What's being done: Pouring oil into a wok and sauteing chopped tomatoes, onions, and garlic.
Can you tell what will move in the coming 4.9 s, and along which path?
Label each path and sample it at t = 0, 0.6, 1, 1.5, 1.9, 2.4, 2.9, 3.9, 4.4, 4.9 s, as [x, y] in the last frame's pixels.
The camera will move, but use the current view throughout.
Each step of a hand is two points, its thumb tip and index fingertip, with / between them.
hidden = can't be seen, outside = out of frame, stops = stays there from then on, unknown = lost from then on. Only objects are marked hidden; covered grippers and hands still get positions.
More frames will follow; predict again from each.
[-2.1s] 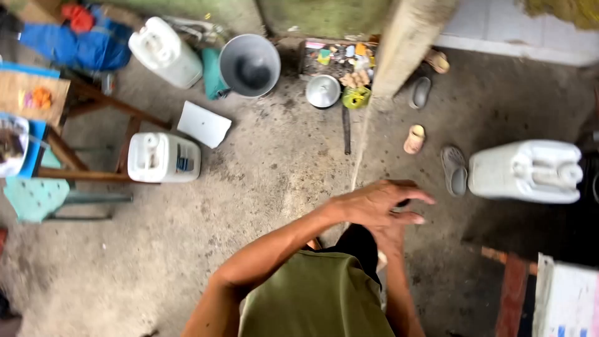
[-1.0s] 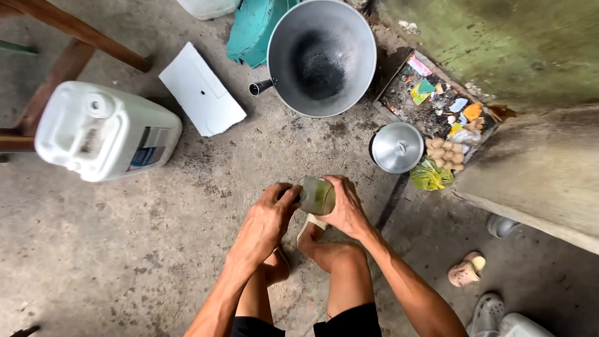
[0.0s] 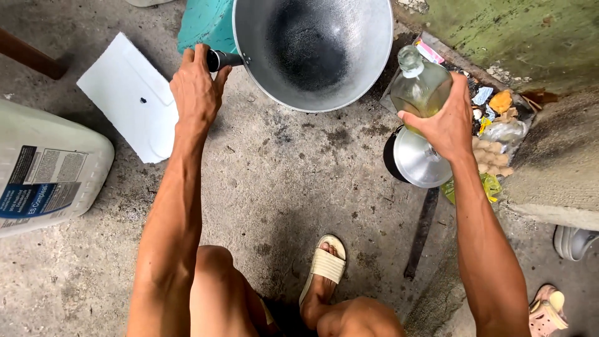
glass oil bottle: [420, 89] [395, 63] [386, 60] [360, 57] [356, 56] [373, 62] [408, 44] [343, 51] [408, 42] [415, 30]
small black bottle cap: hidden hidden hidden [201, 122] hidden hidden hidden hidden hidden [225, 123]
left hand: [229, 70]/[207, 54] [219, 82]/[181, 56] [208, 128]/[206, 123] [201, 122]/[207, 121] [214, 118]/[220, 118] [223, 115]/[230, 115] [221, 118]/[227, 118] [216, 118]/[222, 120] [223, 115]/[229, 113] [235, 121]/[229, 113]
right hand: [401, 116]/[448, 75] [391, 95]/[417, 44] [385, 92]/[403, 40] [360, 89]/[366, 35] [358, 88]/[360, 32] [376, 94]/[379, 40] [405, 77]/[422, 27] [347, 83]/[348, 31] [390, 69]/[435, 20] [396, 62]/[442, 13]

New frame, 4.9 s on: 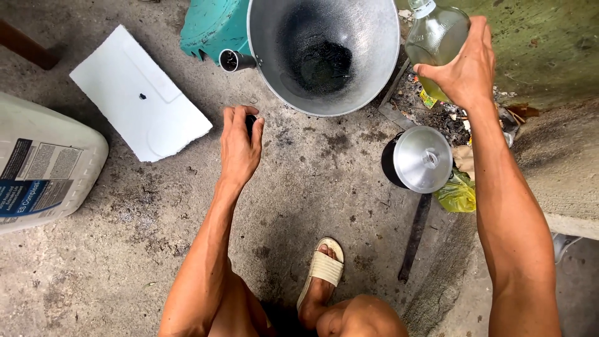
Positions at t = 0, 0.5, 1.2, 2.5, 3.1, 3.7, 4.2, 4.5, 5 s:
glass oil bottle: [437, 42] [424, 50] [425, 55] outside outside outside outside outside hidden
small black bottle cap: [251, 122] [256, 121] [260, 126] outside outside outside outside outside hidden
left hand: [261, 120]/[256, 112] [263, 127]/[261, 110] [268, 132]/[263, 116] outside outside outside outside outside unknown
right hand: [417, 72]/[465, 28] [408, 78]/[450, 29] [407, 66]/[448, 33] outside outside outside outside outside unknown

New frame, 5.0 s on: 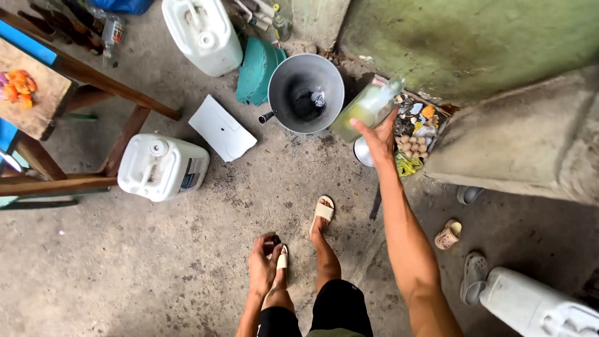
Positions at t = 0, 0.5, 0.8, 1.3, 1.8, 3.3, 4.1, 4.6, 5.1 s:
glass oil bottle: [368, 110] outside outside outside outside outside outside hidden hidden
small black bottle cap: [271, 243] outside outside outside outside outside outside hidden hidden
left hand: [281, 247]/[275, 237] outside outside outside outside outside outside outside outside
right hand: [353, 123]/[394, 101] outside/[406, 317] outside outside outside outside outside outside outside

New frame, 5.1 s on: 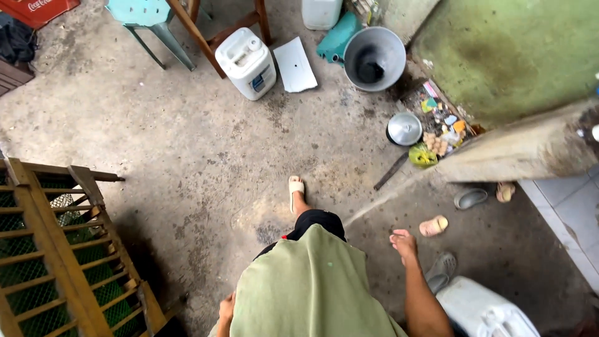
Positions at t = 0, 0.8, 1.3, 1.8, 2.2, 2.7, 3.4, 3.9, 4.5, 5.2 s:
wooden cutting board with chopped vegetables: hidden outside outside outside outside outside [253, 37] [265, 93] [302, 80] [294, 76]
long metal cooking spoon: hidden outside outside outside outside outside [291, 39] [335, 76] [402, 49] [379, 52]
left hand: [242, 286]/[241, 289] [188, 130]/[188, 135] [156, 44]/[161, 46] outside outside outside outside [245, 1]/[247, 24] [291, 13]/[281, 28] [289, 62]/[291, 70]
right hand: [390, 237]/[391, 231] [254, 65]/[258, 63] outside outside outside outside [265, 28]/[270, 40] [307, 68]/[313, 84] [380, 48]/[377, 65] [379, 58]/[381, 53]

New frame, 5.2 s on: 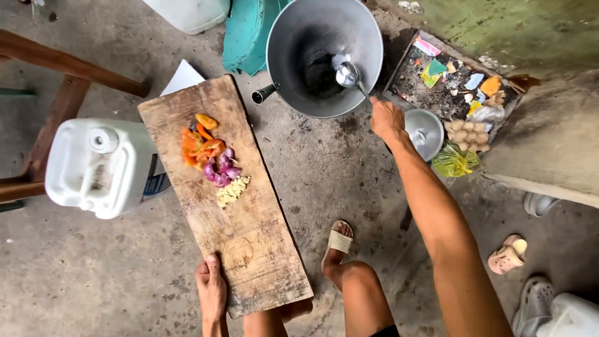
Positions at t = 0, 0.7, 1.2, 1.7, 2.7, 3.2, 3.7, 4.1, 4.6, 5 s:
wooden cutting board with chopped vegetables: [227, 195] [244, 181] [254, 185] [258, 186] [256, 190] [256, 185] [267, 177] [275, 179] stops
long metal cooking spoon: [361, 89] [336, 95] [388, 80] [388, 125] [342, 95] [339, 114] [394, 98] [397, 77] [381, 70] [398, 92]
left hand: [210, 257]/[222, 251] [240, 237]/[249, 236] [242, 242]/[252, 243] [245, 248]/[254, 242] [235, 252]/[244, 243] [238, 250]/[247, 242] [251, 247]/[258, 238] [256, 245]/[265, 241] [256, 237]/[264, 240] [256, 244]/[264, 240]
right hand: [373, 117]/[373, 100] [350, 107]/[347, 95] [402, 98]/[400, 85] [406, 149]/[405, 137] [351, 107]/[351, 99] [357, 127]/[354, 116] [408, 116]/[409, 109] [409, 103]/[407, 93] [399, 99]/[397, 85] [411, 119]/[410, 101]

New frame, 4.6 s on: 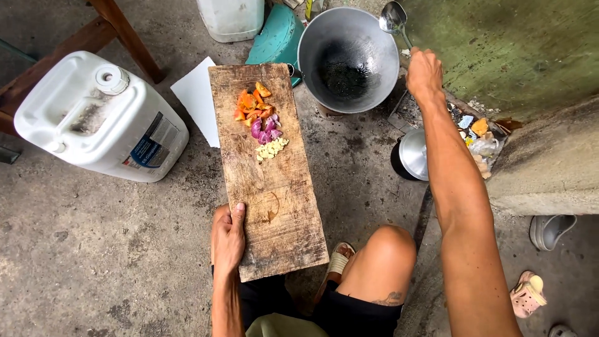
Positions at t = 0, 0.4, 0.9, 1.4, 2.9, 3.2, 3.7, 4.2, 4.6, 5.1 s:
wooden cutting board with chopped vegetables: [269, 172] [272, 170] [283, 169] [292, 174] [288, 184] [292, 185] [306, 182] [322, 158] [329, 114] [313, 88]
long metal cooking spoon: [402, 33] [424, 39] [384, 86] [419, 63] [390, 87] [391, 87] [422, 65] [396, 88] [404, 82] [397, 86]
left hand: [240, 206]/[248, 222] [244, 201]/[251, 210] [256, 201]/[260, 210] [264, 202]/[272, 206] [259, 211]/[267, 212] [261, 209]/[269, 220] [276, 207]/[282, 223] [297, 181]/[296, 191] [304, 138]/[302, 160] [290, 108]/[283, 123]
right hand: [416, 69]/[415, 55] [434, 76]/[433, 56] [391, 126]/[396, 108] [411, 113]/[423, 93] [391, 129]/[397, 112] [395, 127]/[400, 110] [413, 110]/[421, 100] [400, 125]/[401, 115] [406, 122]/[408, 112] [403, 115]/[405, 108]

